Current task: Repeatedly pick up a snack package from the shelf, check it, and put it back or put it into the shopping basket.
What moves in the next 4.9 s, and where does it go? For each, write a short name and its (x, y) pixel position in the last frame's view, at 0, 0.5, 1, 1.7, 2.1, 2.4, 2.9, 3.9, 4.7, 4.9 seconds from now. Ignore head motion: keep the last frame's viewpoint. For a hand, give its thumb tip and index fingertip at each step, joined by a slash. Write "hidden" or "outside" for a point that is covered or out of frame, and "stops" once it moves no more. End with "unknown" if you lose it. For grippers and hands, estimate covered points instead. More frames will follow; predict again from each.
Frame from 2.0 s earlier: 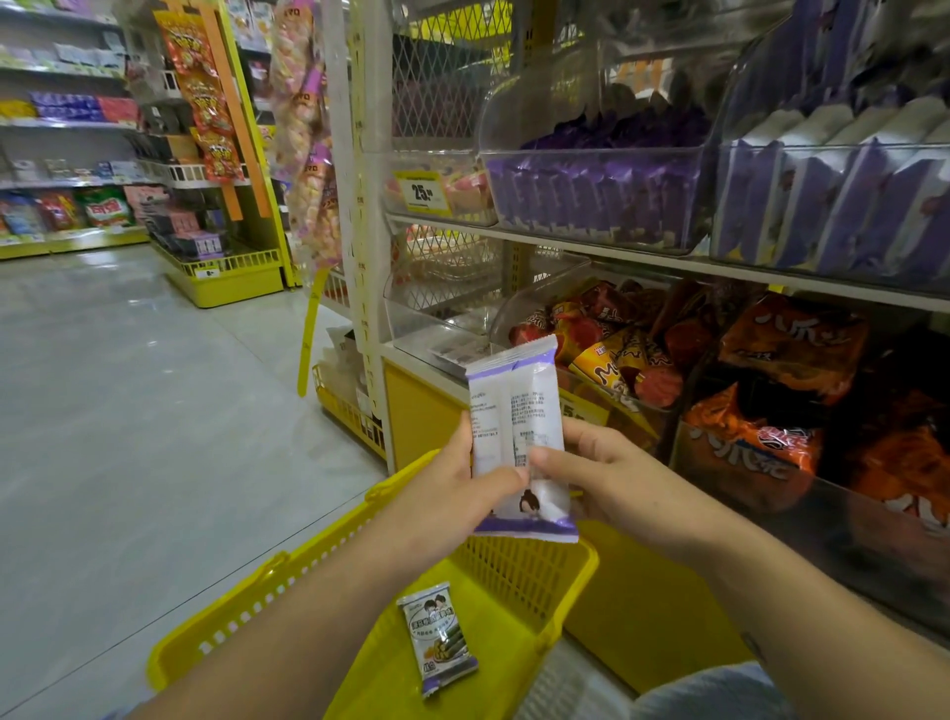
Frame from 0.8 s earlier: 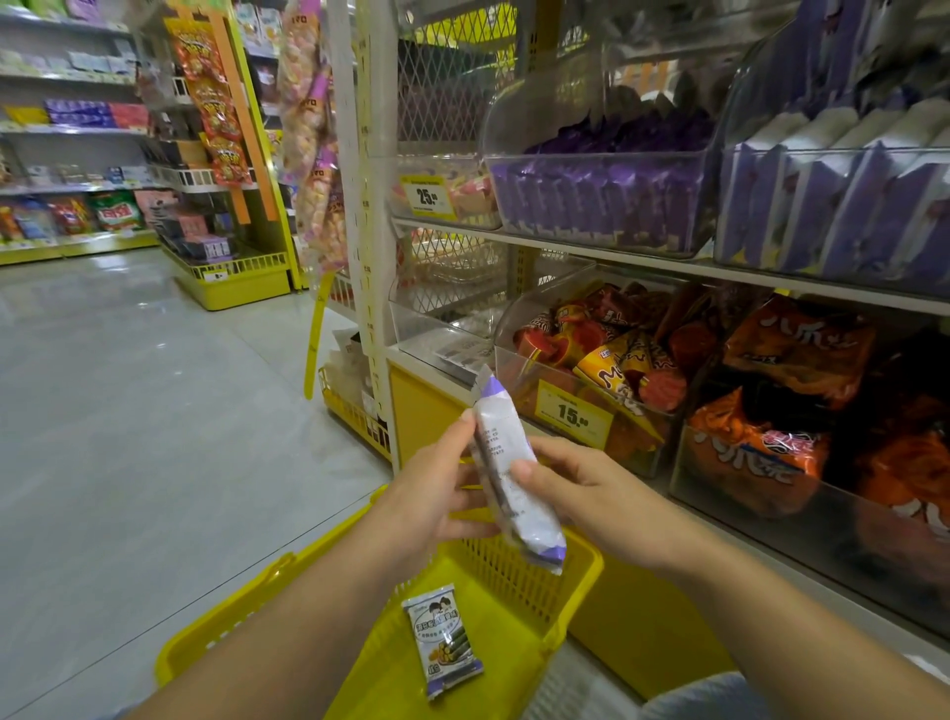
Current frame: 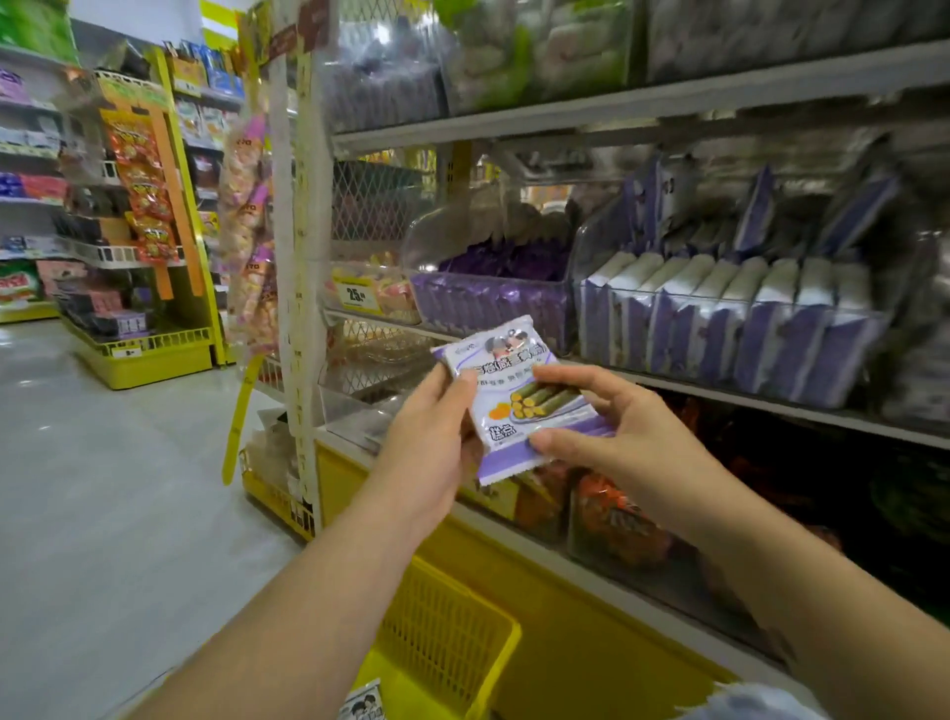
white and purple seaweed roll packet: (520, 398) (716, 202) (670, 208) (689, 200) (689, 200) (689, 200) (689, 200) hidden hidden hidden
white and purple seaweed roll packet: (857, 208) (857, 208) (857, 208) (849, 215) (845, 218) (837, 193) (583, 285) (431, 566) (413, 589) (412, 584)
left hand: (474, 373)/(496, 354) (613, 268)/(621, 254) (602, 273)/(612, 270) (609, 266)/(624, 262) (621, 271)/(631, 265) (630, 267)/(639, 258) (567, 251)/(606, 270) (424, 578)/(428, 526) (378, 514)/(399, 519) (368, 500)/(391, 512)
right hand: (536, 450)/(528, 379) (693, 208)/(707, 169) (654, 217)/(676, 170) (757, 229)/(759, 180) (864, 195)/(842, 193) (880, 154)/(871, 162) (647, 301)/(635, 290) (437, 500)/(406, 519) (429, 519)/(391, 531) (433, 512)/(398, 525)

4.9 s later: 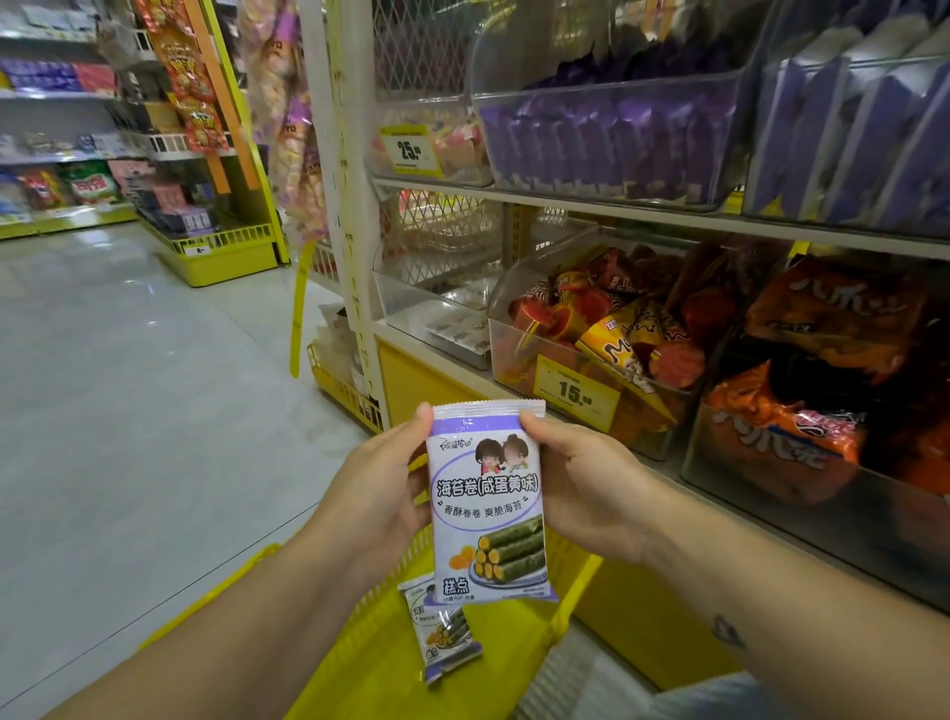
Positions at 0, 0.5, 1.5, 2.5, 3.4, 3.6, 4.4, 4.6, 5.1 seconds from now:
white and purple seaweed roll packet: (490, 502) (510, 464) (462, 417) (500, 437) (465, 418) (458, 443) (484, 429) stops
left hand: (435, 404)/(463, 418) (477, 437)/(503, 431) (468, 396)/(486, 383) (476, 424)/(447, 345) (451, 406)/(409, 357) (461, 424)/(411, 380) (476, 427)/(463, 388) (513, 472)/(499, 401) (454, 430)/(459, 403)
right hand: (517, 421)/(472, 434) (554, 381)/(506, 400) (440, 474)/(445, 384) (524, 378)/(514, 326) (495, 509)/(489, 412) (471, 536)/(469, 422) (497, 426)/(463, 403) (498, 421)/(458, 397) (476, 432)/(451, 394)

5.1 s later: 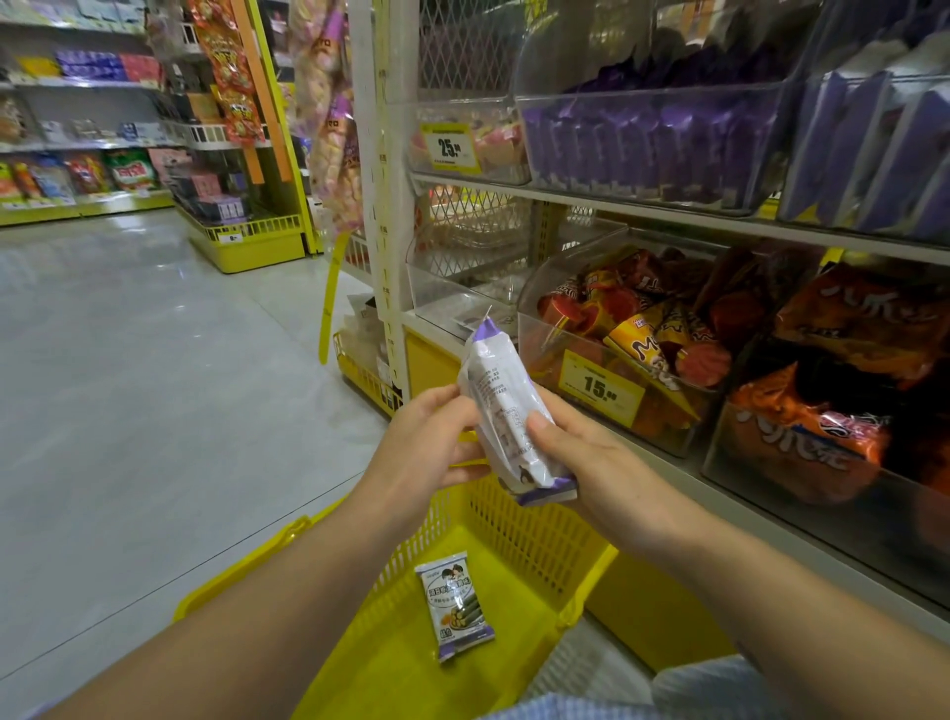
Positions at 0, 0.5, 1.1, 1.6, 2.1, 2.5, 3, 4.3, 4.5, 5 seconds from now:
white and purple seaweed roll packet: (512, 413) (504, 418) (717, 240) outside outside outside outside outside outside outside
left hand: (488, 413)/(492, 390) (506, 379)/(532, 402) (686, 222)/(716, 210) outside outside outside outside outside outside outside
right hand: (513, 413)/(489, 378) (516, 424)/(483, 389) (771, 282)/(765, 156) outside outside outside outside outside outside outside

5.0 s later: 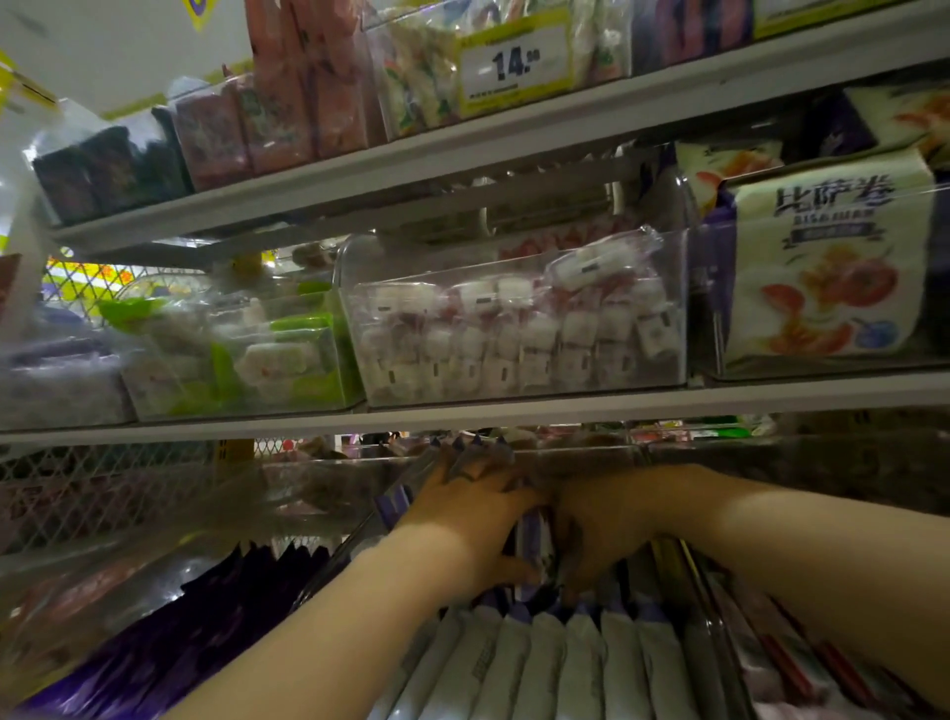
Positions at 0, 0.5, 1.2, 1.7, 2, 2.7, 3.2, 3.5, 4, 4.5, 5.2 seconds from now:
white and purple seaweed roll packet: (531, 537) (534, 540) (538, 568) (542, 601) (542, 601) hidden hidden hidden hidden hidden hidden
white and purple seaweed roll packet: (554, 535) (576, 541) (572, 524) (409, 643) hidden hidden hidden hidden hidden hidden hidden
left hand: (534, 564)/(550, 482) (518, 528)/(540, 476) (525, 538)/(542, 482) (349, 515)/(435, 589) outside unknown
right hand: (556, 590)/(558, 556) (567, 524)/(559, 535) (587, 463)/(584, 463) (556, 553)/(552, 599) outside outside unknown

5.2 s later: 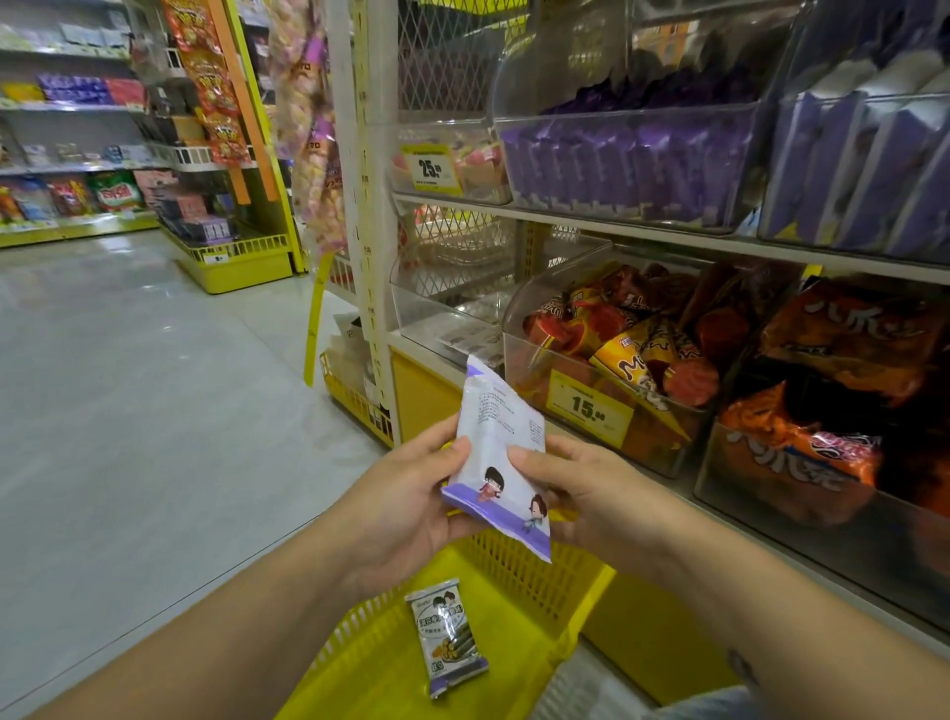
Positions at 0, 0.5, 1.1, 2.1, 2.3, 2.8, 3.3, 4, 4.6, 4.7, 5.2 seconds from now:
white and purple seaweed roll packet: (502, 457) (495, 444) (478, 418) (515, 440) (508, 449) (493, 469) (498, 474) (676, 329) hidden hidden outside
left hand: (477, 439)/(504, 410) (475, 439)/(485, 396) (455, 433)/(450, 384) (518, 502)/(486, 391) (511, 497)/(472, 388) (470, 451)/(476, 440) (466, 414)/(491, 442) (705, 418)/(664, 298) unknown
right hand: (498, 459)/(486, 441) (508, 429)/(493, 371) (506, 502)/(482, 386) (509, 442)/(517, 421) (498, 454)/(505, 432) (485, 473)/(486, 444) (493, 469)/(484, 454) (618, 443)/(672, 263) unknown

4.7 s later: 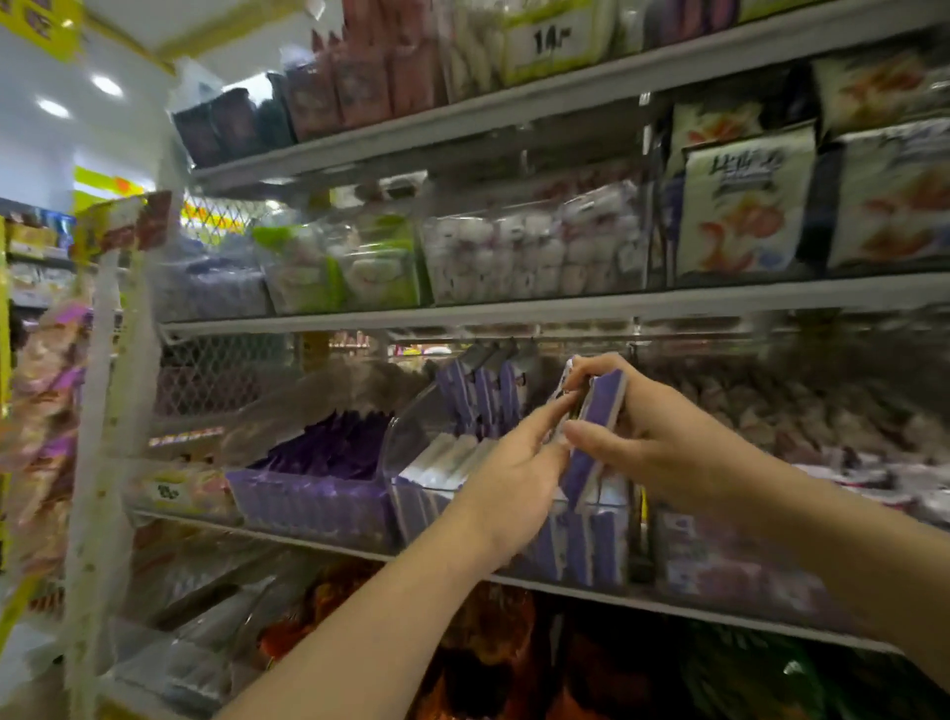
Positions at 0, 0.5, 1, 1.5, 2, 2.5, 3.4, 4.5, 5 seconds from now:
white and purple seaweed roll packet: (542, 417) (560, 402) (538, 413) (540, 417) hidden hidden hidden hidden hidden
white and purple seaweed roll packet: (589, 428) (598, 365) (570, 375) (567, 379) (569, 387) (571, 392) (551, 386) (548, 382) (527, 403)
white and purple seaweed roll packet: hidden hidden hidden hidden hidden hidden hidden (585, 409) (567, 373)
left hand: (577, 426)/(593, 392) (551, 386)/(573, 346) (540, 384)/(559, 365) (540, 421)/(551, 382) (535, 399)/(545, 387) (564, 408)/(573, 363) (561, 417)/(566, 370) (560, 418)/(564, 370) (527, 392)/(533, 387)
right hand: (555, 427)/(553, 400) (573, 377)/(565, 351) (549, 386)/(539, 377) (545, 395)/(529, 374) (559, 407)/(549, 397) (575, 413)/(571, 399) (588, 439)/(580, 440) (583, 381)/(576, 385) (581, 351)/(572, 351)

